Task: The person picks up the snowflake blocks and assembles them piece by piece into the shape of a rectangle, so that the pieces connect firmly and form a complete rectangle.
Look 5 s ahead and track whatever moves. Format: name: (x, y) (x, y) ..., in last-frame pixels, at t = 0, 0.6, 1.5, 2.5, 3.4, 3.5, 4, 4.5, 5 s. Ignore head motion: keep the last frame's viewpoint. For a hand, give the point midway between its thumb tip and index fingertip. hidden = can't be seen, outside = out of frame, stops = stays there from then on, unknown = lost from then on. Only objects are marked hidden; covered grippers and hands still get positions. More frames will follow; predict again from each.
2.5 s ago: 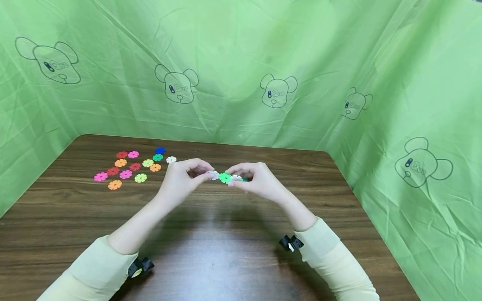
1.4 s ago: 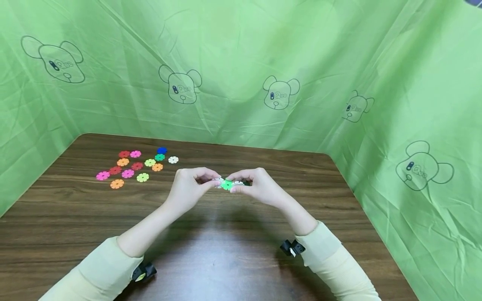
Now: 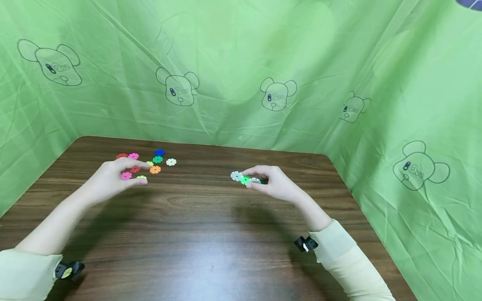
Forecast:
chain of green, white and orange snowflake blocks: (249, 180) (253, 179) (252, 180) (250, 180) (246, 178) (245, 177) (237, 181) (234, 181) (231, 182)
orange snowflake block: (115, 186) (115, 186) (114, 186) (122, 174) (159, 160) (164, 160) (189, 165) (205, 169) (211, 173)
left hand: (146, 176) (118, 181) (112, 186) (122, 173) (159, 159) (164, 159) (188, 161) (204, 166) (211, 171)
right hand: (243, 181) (246, 181) (244, 183) (242, 182) (236, 181) (235, 179) (232, 177) (227, 178) (223, 179)

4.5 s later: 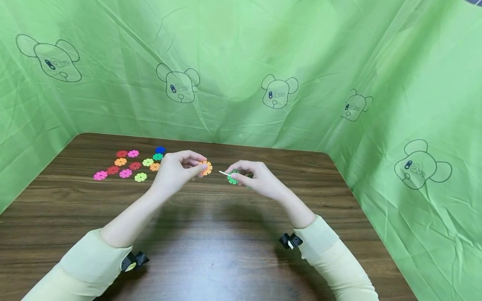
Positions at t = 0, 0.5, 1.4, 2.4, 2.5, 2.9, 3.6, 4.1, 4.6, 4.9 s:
chain of green, white and orange snowflake blocks: (234, 179) (231, 180) (232, 180) (248, 188) stops
orange snowflake block: (206, 168) (212, 172) (214, 171) (221, 169) (223, 167) (227, 163) (231, 159) stops
left hand: (204, 164) (212, 169) (214, 168) (198, 157) (190, 155) (160, 154) (144, 173) (143, 177) (140, 177) (138, 171)
right hand: (227, 176) (224, 178) (225, 177) (231, 175) (232, 174) (235, 173) (237, 170) stops

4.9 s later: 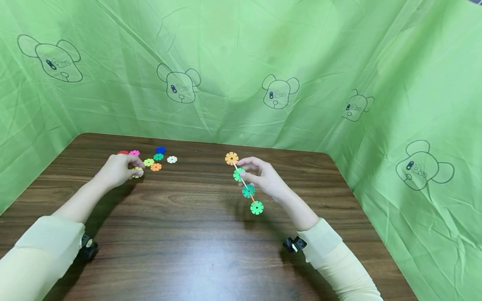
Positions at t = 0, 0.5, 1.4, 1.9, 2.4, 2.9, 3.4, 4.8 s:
chain of green, white and orange snowflake blocks: (246, 188) (248, 189) (238, 194) (234, 194) (228, 196) (227, 197) (221, 200) (228, 213)
orange snowflake block: (231, 159) (233, 159) (231, 159) (226, 159) (225, 161) (224, 162) (226, 166) (231, 176)
yellow-green snowflake block: (138, 172) (153, 158) (207, 161) (215, 160) (216, 160) (215, 160) (216, 163) (224, 175)
left hand: (139, 171) (155, 156) (203, 157) (212, 158) (212, 160) (212, 161) (215, 164) (221, 175)
right hand: (237, 170) (238, 170) (233, 167) (229, 164) (225, 168) (224, 167) (226, 165) (231, 172)

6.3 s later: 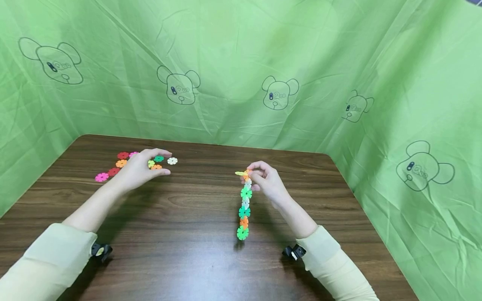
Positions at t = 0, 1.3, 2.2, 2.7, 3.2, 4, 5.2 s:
chain of green, white and orange snowflake blocks: (245, 208) (245, 207) (245, 203) (245, 203) (243, 203) (238, 199) (230, 204)
orange snowflake block: (247, 175) (247, 175) (246, 173) (245, 173) (243, 173) (240, 171) (236, 174)
yellow-green snowflake block: (240, 173) (240, 175) (239, 172) (239, 173) (236, 172) (232, 170) (227, 171)
orange snowflake block: (157, 167) (157, 169) (160, 165) (171, 162) (186, 165) (209, 167) (215, 168)
left hand: (169, 164) (155, 168) (157, 164) (169, 160) (185, 162) (208, 165) (215, 167)
right hand: (247, 172) (243, 173) (243, 171) (243, 170) (240, 169) (236, 168) (229, 172)

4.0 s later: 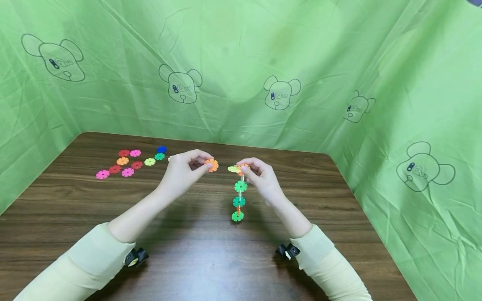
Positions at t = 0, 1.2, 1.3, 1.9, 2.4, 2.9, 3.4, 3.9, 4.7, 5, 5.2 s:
chain of green, white and orange snowflake blocks: (240, 198) (231, 203) (230, 203) (230, 207) (232, 208) (232, 208) (237, 205) (244, 202) (251, 200) stops
orange snowflake block: (242, 170) (238, 173) (238, 173) (240, 174) (240, 175) (244, 173) (250, 171) stops
yellow-green snowflake block: (233, 169) (229, 170) (228, 171) (230, 173) (230, 175) (235, 172) (243, 168) (246, 167) stops
orange snowflake block: (212, 166) (218, 167) (218, 169) (222, 170) (222, 173) (226, 169) (235, 165) stops
left hand: (210, 163) (217, 166) (218, 167) (221, 170) (220, 172) (207, 163) (174, 154) (148, 158) (130, 170) stops
right hand: (238, 167) (231, 171) (230, 173) (230, 175) (229, 176) (234, 172) (241, 167) (245, 164) stops

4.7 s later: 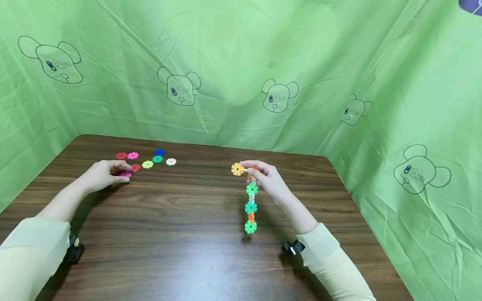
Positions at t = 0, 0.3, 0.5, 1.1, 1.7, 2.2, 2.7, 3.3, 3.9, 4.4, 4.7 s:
chain of green, white and orange snowflake blocks: (251, 204) (250, 205) (251, 205) (253, 206) (255, 205) (254, 205) (250, 203) (242, 201) (240, 206) (240, 212) (244, 212)
yellow-green snowflake block: (246, 170) (245, 170) (245, 171) (246, 171) (245, 172) (245, 170) (240, 168) (234, 165) (231, 169) (234, 174) (237, 175)
orange snowflake block: (237, 169) (237, 169) (237, 170) (238, 170) (237, 171) (237, 170) (233, 167) (226, 164) (224, 169) (225, 173) (227, 175)
pink snowflake block: (126, 174) (125, 175) (125, 177) (126, 177) (139, 171) (161, 164) (184, 162) (204, 163) (211, 166) (214, 171) (216, 173)
left hand: (127, 174) (127, 176) (126, 177) (125, 173) (139, 170) (158, 166) (182, 162) (200, 164) (209, 168) (211, 172) (213, 174)
right hand: (243, 167) (242, 167) (242, 168) (243, 168) (242, 168) (241, 167) (237, 165) (231, 162) (228, 166) (224, 174) (224, 177)

